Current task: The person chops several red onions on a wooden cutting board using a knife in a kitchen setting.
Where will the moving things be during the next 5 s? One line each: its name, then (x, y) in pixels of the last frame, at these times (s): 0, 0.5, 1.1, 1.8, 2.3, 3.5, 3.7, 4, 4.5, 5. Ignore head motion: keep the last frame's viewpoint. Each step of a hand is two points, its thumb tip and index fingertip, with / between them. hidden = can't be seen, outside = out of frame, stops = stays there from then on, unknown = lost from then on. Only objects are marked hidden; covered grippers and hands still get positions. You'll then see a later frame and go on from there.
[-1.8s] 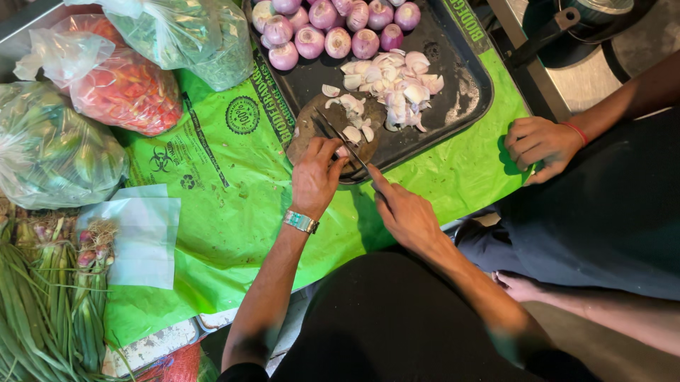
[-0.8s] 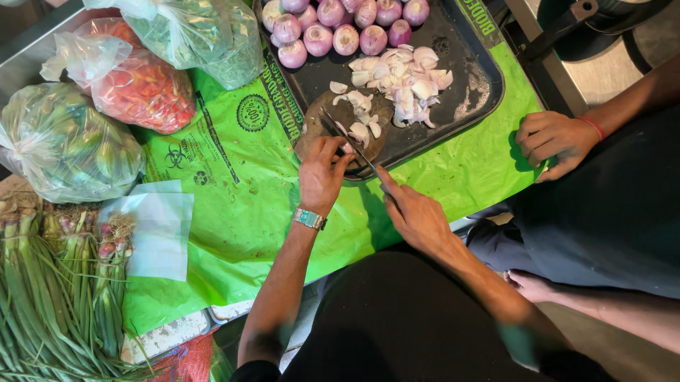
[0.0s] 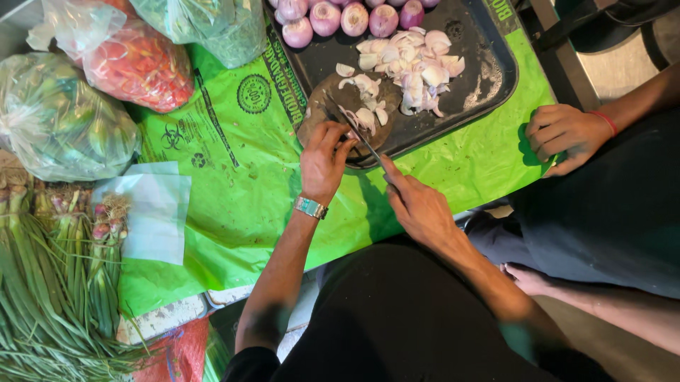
kitchen knife: (365, 143) (370, 151) (376, 163) (361, 143) (370, 152) (375, 168) (383, 169) (365, 170) (404, 135) (420, 130)
small cut piece of red onion: (348, 135) (351, 138) (350, 135) (342, 136) (344, 135) (344, 136) (344, 142) (360, 131) (414, 100) hidden
left hand: (354, 142)/(348, 129) (353, 144)/(348, 134) (352, 143)/(347, 133) (348, 140)/(343, 134) (347, 141)/(342, 133) (345, 141)/(342, 135) (342, 142)/(340, 136) (318, 134)/(314, 127) (317, 128)/(308, 118) (334, 76)/(323, 47)
right hand: (390, 191)/(384, 156) (396, 201)/(392, 167) (399, 210)/(394, 178) (386, 190)/(379, 154) (393, 199)/(389, 165) (396, 209)/(390, 176) (407, 215)/(404, 179) (389, 206)/(380, 173) (414, 166)/(411, 131) (434, 176)/(438, 142)

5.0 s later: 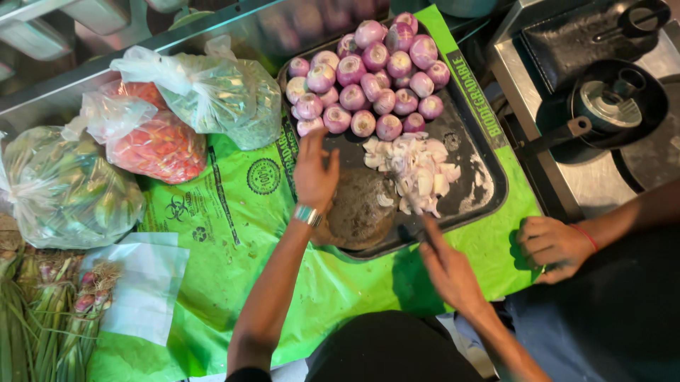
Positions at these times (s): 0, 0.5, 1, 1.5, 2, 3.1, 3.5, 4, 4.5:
kitchen knife: (411, 205) (416, 212) (362, 202) (340, 190) (356, 197) (373, 219) (370, 216) (379, 231) (379, 226)
peeled red onion: (337, 119) (369, 136) (341, 201) (338, 206) (345, 205) (347, 225) (356, 218) stops
left hand: (335, 152)/(326, 129) (373, 153)/(371, 117) (350, 212)/(335, 185) (348, 219)/(334, 193) (351, 212)/(339, 189) (353, 230)/(349, 194) (354, 219)/(356, 199) stops
right hand: (424, 249)/(427, 216) (431, 257)/(437, 227) (380, 252)/(382, 220) (357, 233)/(366, 209) (365, 248)/(375, 226) (387, 268)/(393, 234) (384, 266)/(387, 231) (394, 282)/(393, 245) (397, 279)/(395, 241)

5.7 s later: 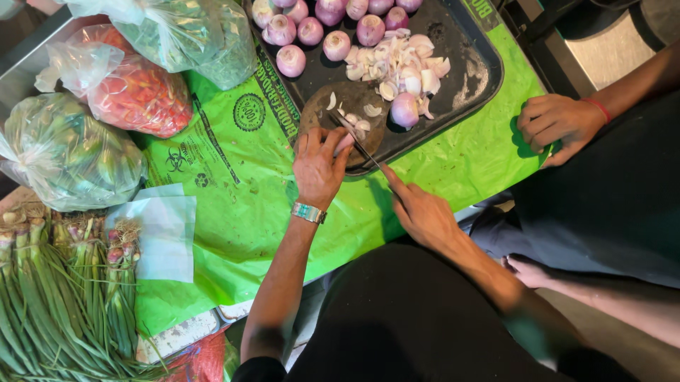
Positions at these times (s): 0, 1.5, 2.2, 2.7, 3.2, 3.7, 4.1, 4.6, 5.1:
kitchen knife: (368, 154) (358, 143) (373, 170) (360, 153) (352, 147) (368, 155) stops
left hand: (349, 148)/(344, 131) (342, 147)/(337, 129) (343, 150)/(338, 135) (341, 152)/(334, 136) (339, 149)/(332, 135) (341, 153)/(328, 134) (343, 150)/(329, 130) (351, 156)/(340, 135) (352, 153)/(346, 133)

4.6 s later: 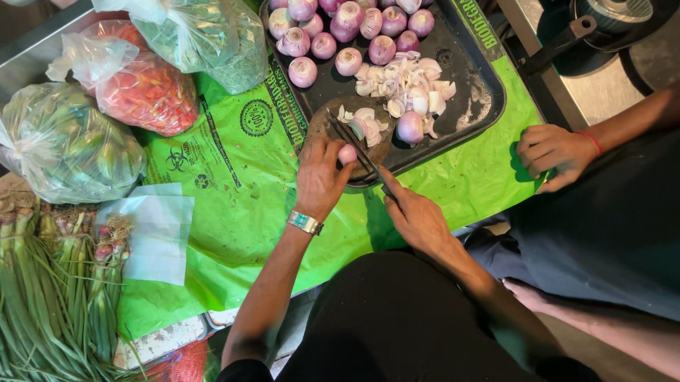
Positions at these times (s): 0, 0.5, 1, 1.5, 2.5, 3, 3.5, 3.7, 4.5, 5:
kitchen knife: (369, 161) (371, 163) (376, 170) (376, 165) (383, 171) (383, 169) (380, 171) (364, 159) (361, 160) (373, 181)
right hand: (387, 202)/(383, 166) (396, 208)/(389, 172) (401, 216)/(395, 181) (398, 210)/(392, 175) (408, 219)/(400, 184) (408, 218)/(402, 183) (406, 220)/(400, 184) (391, 203)/(382, 168) (388, 207)/(381, 171) (396, 222)/(389, 189)

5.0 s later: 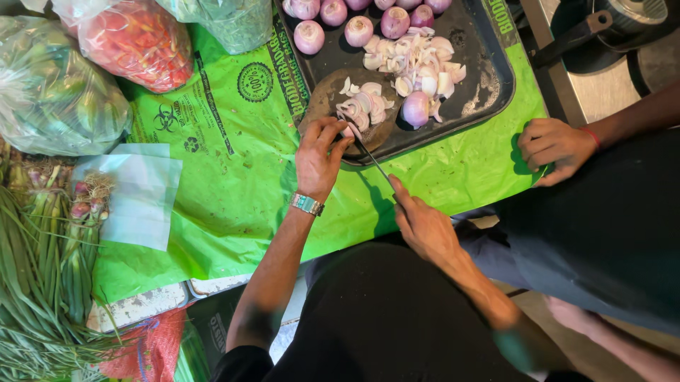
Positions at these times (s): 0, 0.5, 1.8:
kitchen knife: (377, 166) (361, 136) (371, 153)
right hand: (397, 209)/(394, 175) (384, 186)/(379, 151) (393, 204)/(391, 167)

